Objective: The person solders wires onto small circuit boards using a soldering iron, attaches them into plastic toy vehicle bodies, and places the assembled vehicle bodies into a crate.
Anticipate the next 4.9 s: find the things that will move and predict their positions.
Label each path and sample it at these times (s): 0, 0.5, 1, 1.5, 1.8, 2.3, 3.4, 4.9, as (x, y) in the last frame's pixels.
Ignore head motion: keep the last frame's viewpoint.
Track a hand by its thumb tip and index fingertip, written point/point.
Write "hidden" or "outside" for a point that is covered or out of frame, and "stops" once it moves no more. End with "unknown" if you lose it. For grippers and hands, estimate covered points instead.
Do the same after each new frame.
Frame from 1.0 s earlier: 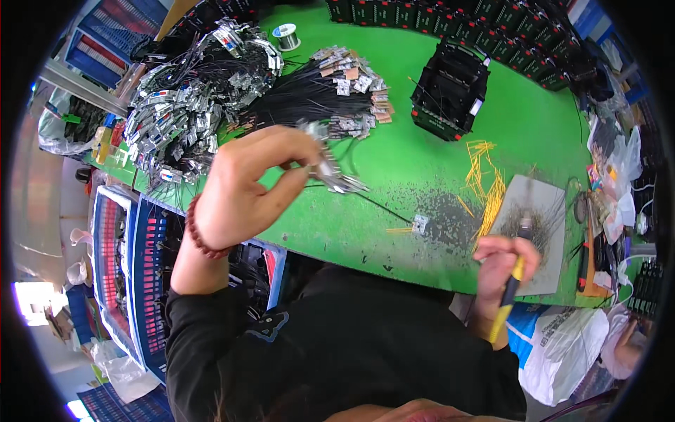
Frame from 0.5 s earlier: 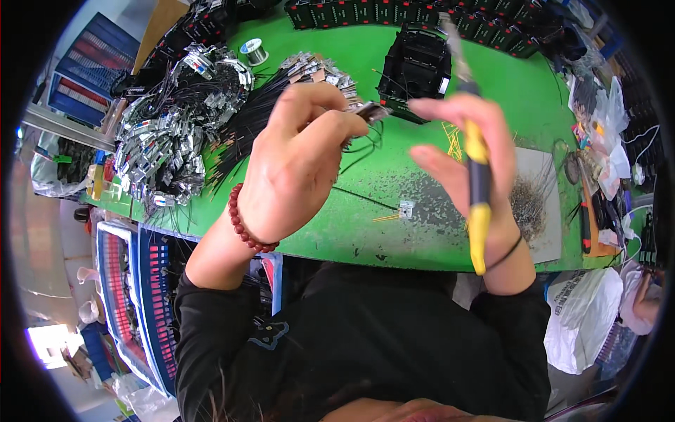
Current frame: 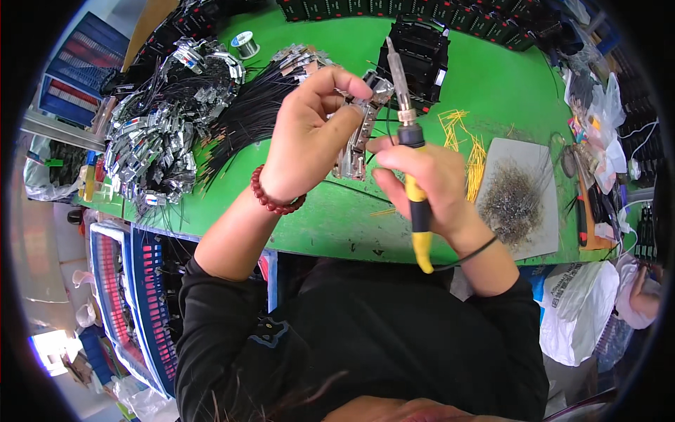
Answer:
yellow and black soldering iron: (413, 164) (428, 212) (420, 220) (442, 222) (442, 218) (446, 224) (449, 226) (442, 225)
chrome toy light piece with black wires: (359, 129) (280, 158) (281, 178) (281, 178) (283, 177) (282, 176) (286, 177) (288, 177)
left hand: (356, 110)/(362, 93) (275, 155)/(276, 146) (365, 205)/(372, 195) (398, 213)/(399, 208) (397, 223)/(400, 218) (400, 219)/(399, 214) (400, 219)/(399, 218) (401, 224)/(399, 221)
right hand: (386, 168)/(385, 155) (414, 208)/(405, 195) (398, 215)/(400, 204) (417, 219)/(423, 202) (420, 209)/(428, 190) (417, 221)/(431, 200) (420, 222)/(431, 203) (411, 224)/(422, 202)

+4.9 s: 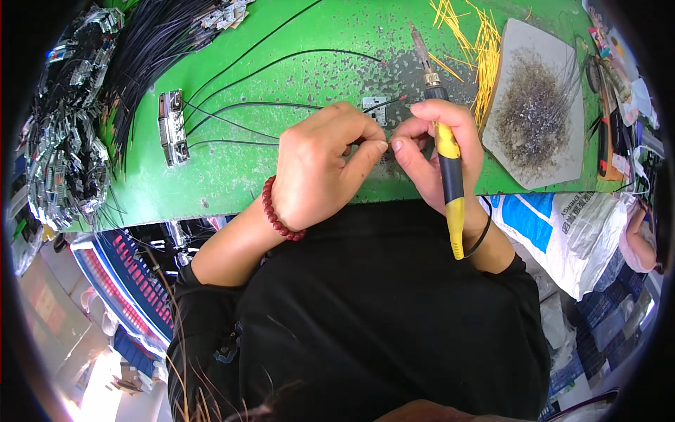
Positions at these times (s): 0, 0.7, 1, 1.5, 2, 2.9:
yellow and black soldering iron: (446, 146) (464, 148) (455, 148) (522, 163) (572, 191) (500, 175)
chrome toy light piece with black wires: (173, 128) (174, 129) (173, 130) (173, 127) (190, 121) (174, 131)
left hand: (377, 144)/(372, 141) (374, 143)/(372, 140) (374, 144)/(372, 143) (365, 125)/(368, 119) (357, 118)/(361, 116) (366, 114)/(363, 113)
right hand: (393, 143)/(409, 107) (408, 138)/(431, 109) (402, 142)/(425, 107) (508, 149)/(505, 113) (571, 168)/(571, 165) (502, 167)/(500, 152)

